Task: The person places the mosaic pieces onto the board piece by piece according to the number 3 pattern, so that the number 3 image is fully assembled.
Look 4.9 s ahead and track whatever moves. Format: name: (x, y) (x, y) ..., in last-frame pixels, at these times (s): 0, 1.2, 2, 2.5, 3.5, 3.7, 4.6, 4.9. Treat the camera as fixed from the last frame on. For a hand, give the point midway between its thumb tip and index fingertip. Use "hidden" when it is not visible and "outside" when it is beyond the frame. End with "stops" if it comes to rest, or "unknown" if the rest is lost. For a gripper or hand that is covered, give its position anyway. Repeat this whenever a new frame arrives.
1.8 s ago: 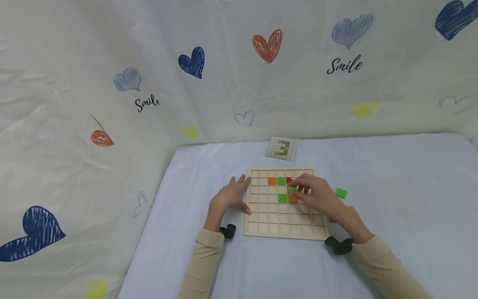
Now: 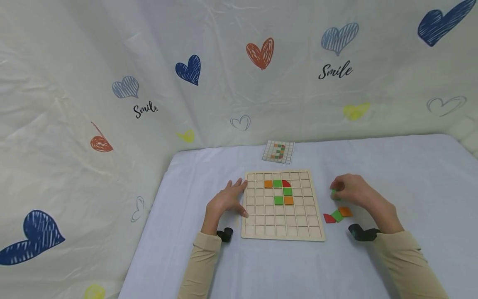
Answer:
green square tile: (334, 194) (313, 190) (295, 203) (291, 208) stops
right hand: (341, 194) (320, 190) (304, 204) (299, 209) (297, 211) (301, 207) (326, 210) (338, 214)

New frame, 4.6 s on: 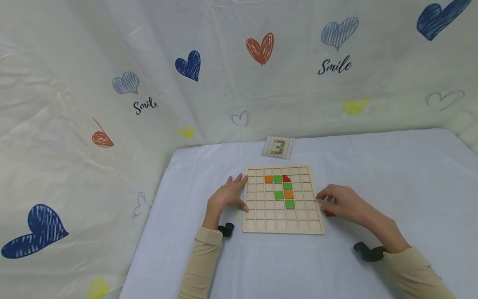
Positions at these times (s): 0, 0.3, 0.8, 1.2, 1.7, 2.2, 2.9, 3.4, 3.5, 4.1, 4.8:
red quarter-circle tile: (329, 213) (329, 213) (329, 213) (329, 213) (326, 212) (325, 211) (325, 207) (316, 208) (313, 207) (295, 213) (290, 213)
right hand: (326, 205) (338, 208) (341, 214) (342, 211) (336, 213) (331, 213) (329, 207) (322, 209) (319, 210) (301, 213) (294, 216)

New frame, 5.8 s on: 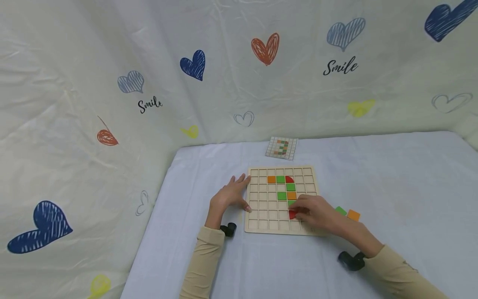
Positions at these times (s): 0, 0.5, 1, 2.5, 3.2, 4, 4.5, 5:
green square tile: (341, 211) (341, 211) (341, 211) (341, 211) (337, 212) (325, 206) (310, 206) (296, 209)
right hand: (300, 214) (320, 212) (344, 210) (356, 217) (344, 214) (333, 207) (318, 209) (304, 211)

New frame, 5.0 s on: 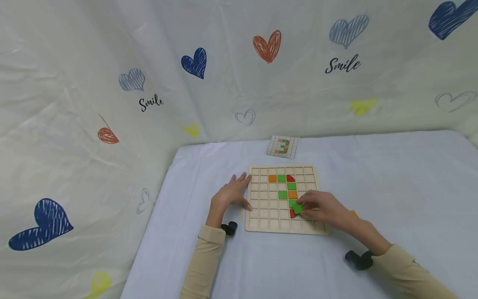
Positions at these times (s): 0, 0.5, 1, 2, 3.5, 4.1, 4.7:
green square tile: (297, 208) (287, 213) stops
orange square tile: (353, 213) (353, 213) (353, 213) hidden (352, 218) (334, 212) (311, 212)
right hand: (305, 210) (294, 215) (291, 216) (318, 212) (357, 219) (340, 212) (319, 212)

